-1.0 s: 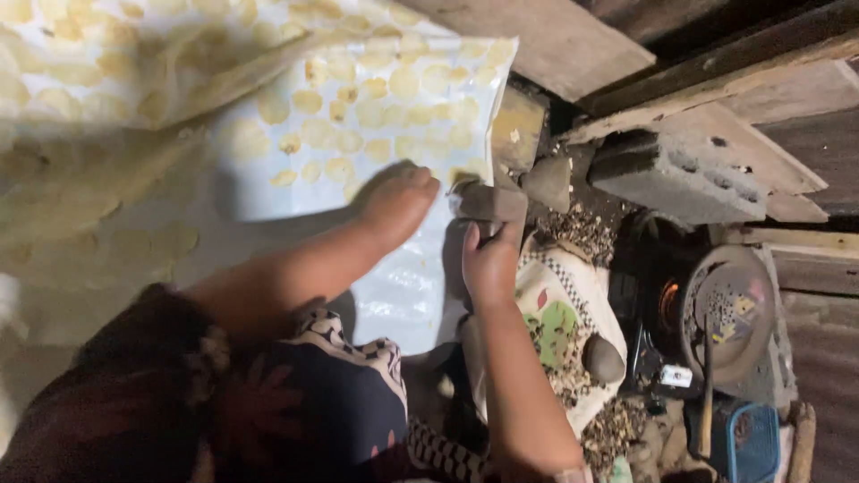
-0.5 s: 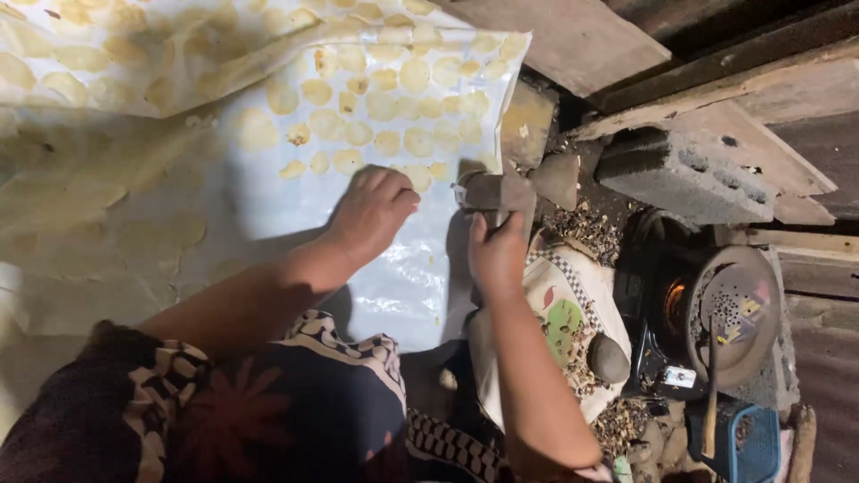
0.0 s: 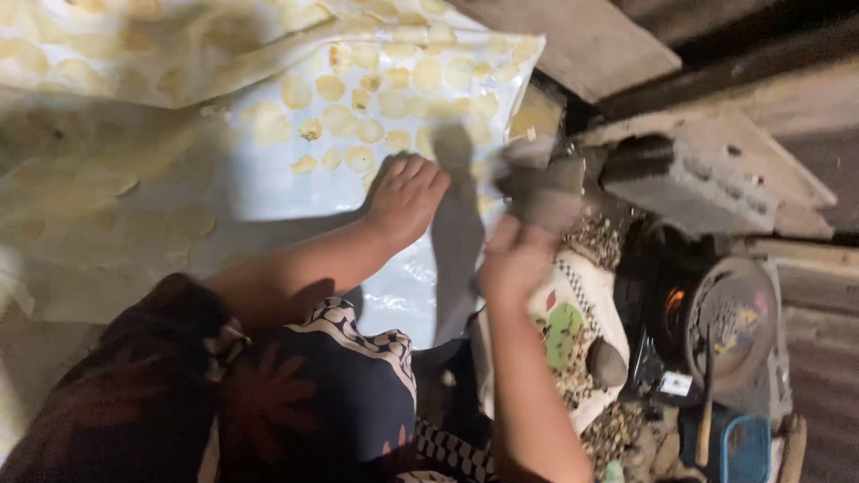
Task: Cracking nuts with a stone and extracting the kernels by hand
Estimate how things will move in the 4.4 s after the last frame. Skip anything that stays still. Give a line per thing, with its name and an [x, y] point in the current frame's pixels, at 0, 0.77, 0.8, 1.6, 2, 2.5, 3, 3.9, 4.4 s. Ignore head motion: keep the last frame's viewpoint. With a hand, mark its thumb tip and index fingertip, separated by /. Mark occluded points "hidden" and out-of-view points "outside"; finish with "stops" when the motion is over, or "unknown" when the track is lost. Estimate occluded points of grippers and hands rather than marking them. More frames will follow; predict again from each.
square-headed hammer: [537, 192] [501, 193] [504, 186] [474, 213] [532, 175] [484, 198] [581, 202] [569, 149] [442, 192]
white plastic sheet with flattened yellow kernels: [322, 137] [336, 128] [338, 125] [338, 132] [334, 130] [335, 137] [334, 137] [320, 132] [327, 131]
left hand: [440, 186]/[436, 185] [409, 211]/[405, 205] [407, 211]/[404, 205] [423, 201]/[414, 197] [415, 212]/[410, 195] [406, 202]/[402, 201] [423, 188]/[415, 188] [405, 196]/[400, 186] [377, 177]/[365, 177]
right hand: [521, 228]/[541, 232] [490, 215]/[511, 220] [492, 211]/[514, 217] [475, 232]/[484, 203] [493, 202]/[519, 202] [473, 214]/[504, 208] [522, 236]/[518, 238] [530, 196]/[545, 197] [434, 223]/[458, 219]

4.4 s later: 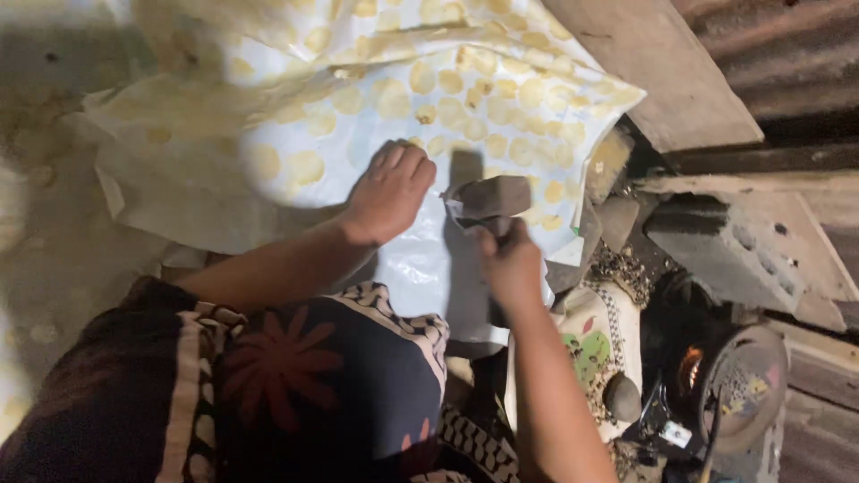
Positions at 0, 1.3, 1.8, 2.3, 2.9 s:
square-headed hammer: [490, 205] [556, 188] [469, 198] [463, 203] [482, 185]
white plastic sheet with flattened yellow kernels: [396, 129] [381, 127] [378, 126] [366, 136] [374, 133]
left hand: [433, 180]/[421, 178] [431, 196]/[440, 183] [411, 175]/[417, 162] stops
right hand: [478, 233]/[499, 234] [538, 219]/[535, 239] [455, 225]/[484, 221] [447, 216]/[476, 213] [464, 214]/[493, 209]

